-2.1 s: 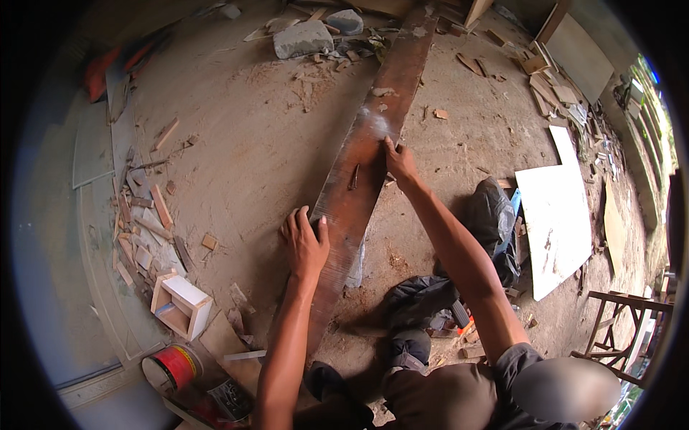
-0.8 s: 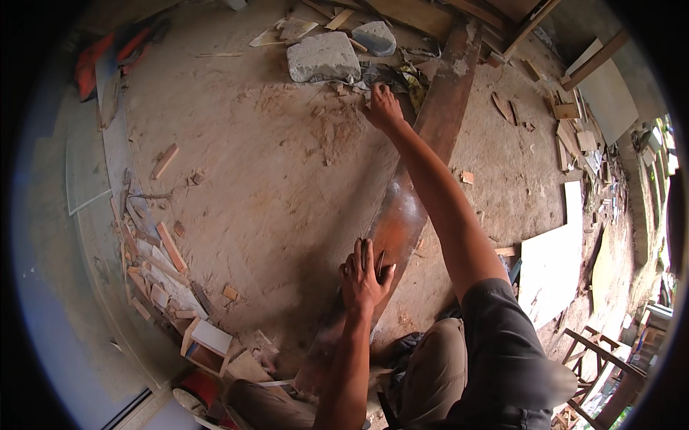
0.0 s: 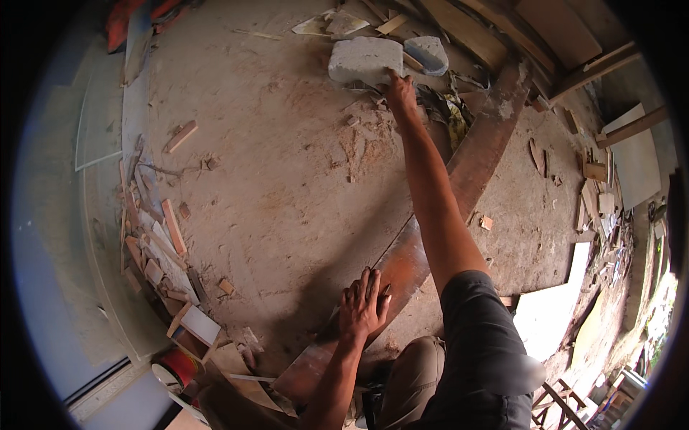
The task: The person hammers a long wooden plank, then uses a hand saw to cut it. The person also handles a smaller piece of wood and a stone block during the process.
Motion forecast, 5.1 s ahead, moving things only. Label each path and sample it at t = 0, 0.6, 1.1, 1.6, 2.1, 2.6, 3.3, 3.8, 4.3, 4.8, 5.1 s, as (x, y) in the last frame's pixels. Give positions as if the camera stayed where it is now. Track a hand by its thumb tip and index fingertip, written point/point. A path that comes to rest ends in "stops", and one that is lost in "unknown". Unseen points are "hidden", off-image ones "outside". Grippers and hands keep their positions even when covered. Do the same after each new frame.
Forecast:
long reddish-brown wooden plank: (407, 258) (411, 258) (407, 268) (407, 267) (403, 266) (400, 259) (392, 294) (391, 291) (360, 311) (375, 326) (416, 313)
large grey concrete block: (365, 61) (372, 113) (429, 209) (467, 300) (452, 304) (453, 287) (428, 349) stops
left hand: (386, 296)/(376, 270) (386, 292)/(376, 268) (389, 289)/(378, 266) (383, 285)/(371, 262) (376, 273)/(365, 261) (375, 262)/(363, 263) (363, 289)/(350, 269) (305, 347)/(294, 346) (261, 364)/(256, 362) (266, 364)/(260, 358) (308, 350)/(297, 339)
right hand: (379, 87)/(387, 68) (390, 121)/(397, 106) (458, 195)/(457, 174) (473, 316)/(487, 307) (475, 282)/(503, 278) (474, 272)/(475, 272) (417, 314)/(424, 305) (401, 294)/(399, 294) (350, 339)/(350, 329) (369, 343)/(365, 332) (434, 305)/(425, 298)

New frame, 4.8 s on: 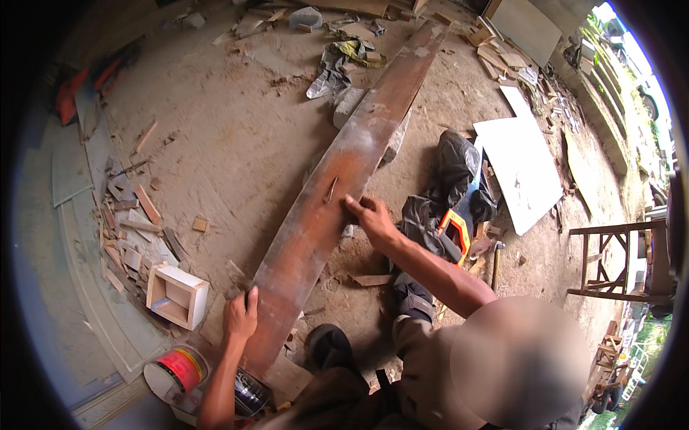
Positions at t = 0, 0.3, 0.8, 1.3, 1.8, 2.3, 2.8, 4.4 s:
long reddish-brown wooden plank: (342, 174) (366, 132) (376, 123) (350, 135) (345, 134) (346, 144) (343, 143) (316, 123)
whitish stone block: (348, 230) (348, 230) (348, 230) (348, 230) (300, 279) (295, 282) (297, 266) (296, 252)
left hand: (256, 289)/(251, 300) (284, 215)/(275, 230) (294, 229)/(277, 229) (262, 231)/(264, 242) (253, 224)/(255, 236) (263, 233)/(260, 243) (269, 246)/(248, 232) (248, 213)/(254, 212)
right hand: (347, 197)/(342, 201) (384, 133)/(377, 142) (386, 200)/(391, 190) (355, 182)/(356, 163) (308, 254)/(306, 238) (309, 304)/(316, 254) (318, 272)/(324, 241) (359, 207)/(361, 201)

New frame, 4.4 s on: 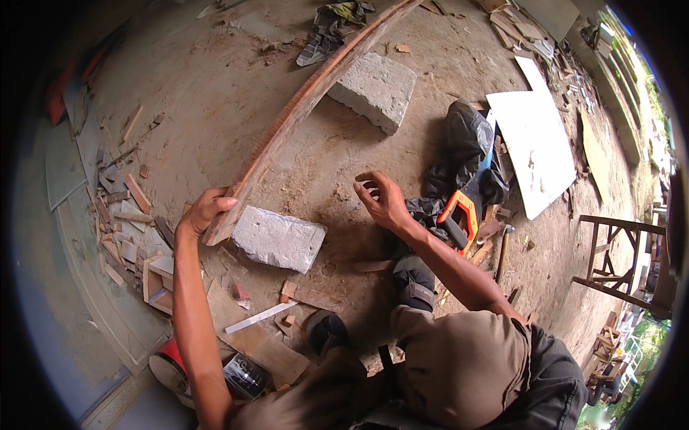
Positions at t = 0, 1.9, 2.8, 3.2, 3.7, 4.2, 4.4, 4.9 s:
long reddish-brown wooden plank: (309, 95) (349, 110) (350, 106) (354, 98) (352, 101) (352, 107) (347, 112) (346, 116)
large grey concrete block: (374, 90) (374, 90) (393, 96) (409, 79) (411, 72) (409, 80) (404, 82) (408, 86)
left hand: (234, 202)/(245, 195) (233, 213)/(237, 202) (298, 245)/(253, 196) (295, 251)/(248, 195) (300, 250)/(256, 204) (289, 269)/(243, 225) (291, 269)/(246, 229) (300, 270)/(243, 228)
right hand: (359, 187)/(362, 179) (327, 236)/(331, 212) (387, 122)/(404, 115) (405, 96)/(418, 102) (405, 95)/(421, 102) (405, 104)/(423, 102) (399, 105)/(416, 102) (410, 92)/(431, 87)

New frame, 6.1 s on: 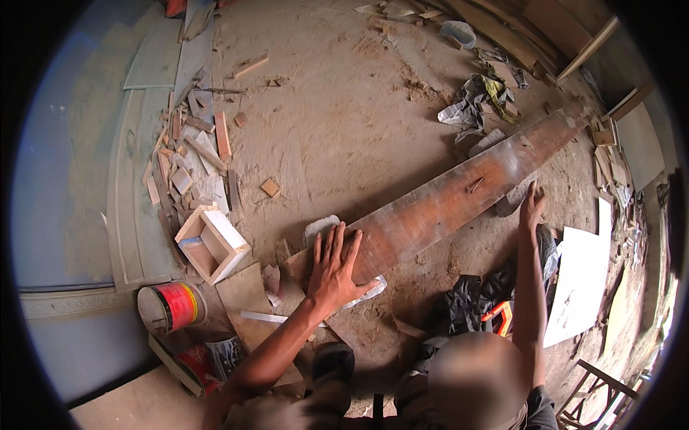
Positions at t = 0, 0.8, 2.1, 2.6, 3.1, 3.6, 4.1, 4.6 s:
long reddish-brown wooden plank: (458, 197) (463, 190) (424, 229) (418, 233) (413, 236) (431, 222) (431, 222) (421, 229)
large grey concrete block: (512, 191) (494, 224) stops
left hand: (378, 283)/(361, 230) (367, 285)/(352, 231) (298, 242)/(284, 226) (299, 242)/(285, 225) (310, 251)/(285, 228) (303, 235)/(285, 225) (299, 239)/(290, 227) (304, 240)/(296, 229)
right hand: (531, 183)/(539, 185) (528, 158)/(527, 166) (521, 191)/(515, 193) (422, 239)/(439, 189) (389, 279)/(380, 213) (478, 167)/(487, 150) (473, 170)/(479, 151) (477, 177)/(478, 165)

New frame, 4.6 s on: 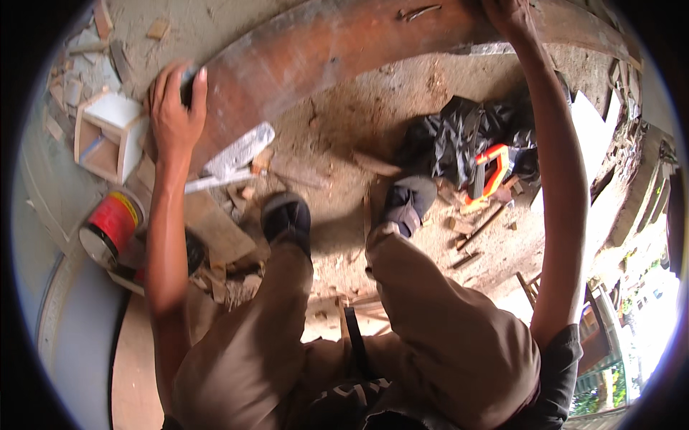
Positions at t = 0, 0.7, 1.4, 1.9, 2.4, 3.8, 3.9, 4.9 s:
long reddish-brown wooden plank: (388, 27) (544, 85) stops
small wooden stool with plywood top: hidden (405, 330) (405, 330) (397, 340) (419, 351) (433, 303) (440, 310) (477, 308)
left hand: (204, 73)/(193, 63) (304, 244)/(286, 194) (381, 357)/(372, 339) (397, 331)/(385, 306) (394, 345)/(385, 322) (409, 286)/(410, 258) (412, 292)/(419, 261) (469, 268)/(465, 248)
right hand: outside (469, 220)/(475, 208) (373, 360)/(371, 359) (394, 336)/(388, 333) (411, 349)/(413, 343) (419, 304)/(434, 306) (408, 310)/(439, 307) (485, 251)/(480, 251)

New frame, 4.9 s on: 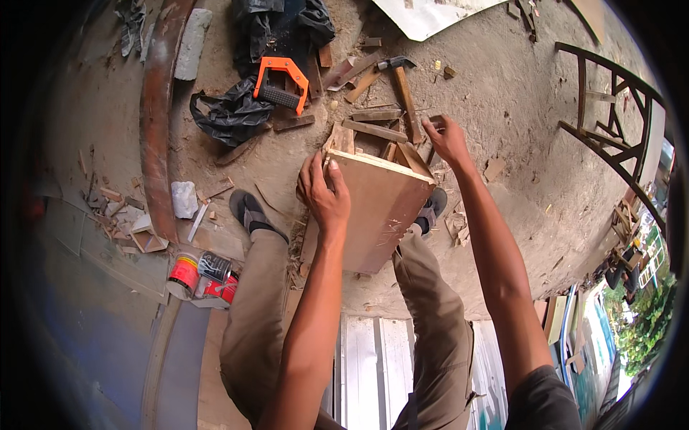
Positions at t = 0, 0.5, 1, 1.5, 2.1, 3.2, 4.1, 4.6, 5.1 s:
small wooden stool with plywood top: (368, 199) (364, 191) (356, 197) (358, 200) (354, 201) (349, 204) (330, 219) stops
claw hammer with wooden handle: (405, 95) (402, 89) (399, 126) (354, 142) (345, 128) (322, 135) (370, 197) (113, 300) (68, 196)
small wood piece: hidden hidden hidden hidden hidden hidden (230, 231) (145, 286) (192, 267)
left hand: (333, 164)/(317, 150) (326, 157)/(319, 149) (328, 157)/(322, 158) (330, 156)/(324, 155) (330, 155)/(324, 153) (333, 156)/(326, 154) (223, 230)/(236, 221) (142, 289)/(148, 280) (191, 264)/(194, 262)
right hand: (422, 124)/(432, 126) (410, 127)/(424, 123) (423, 189)/(426, 188) (400, 194)/(412, 201) (392, 182)/(400, 191) (380, 158)/(402, 182) (408, 225)/(421, 243) (203, 273)/(227, 297) (114, 194)/(122, 211)

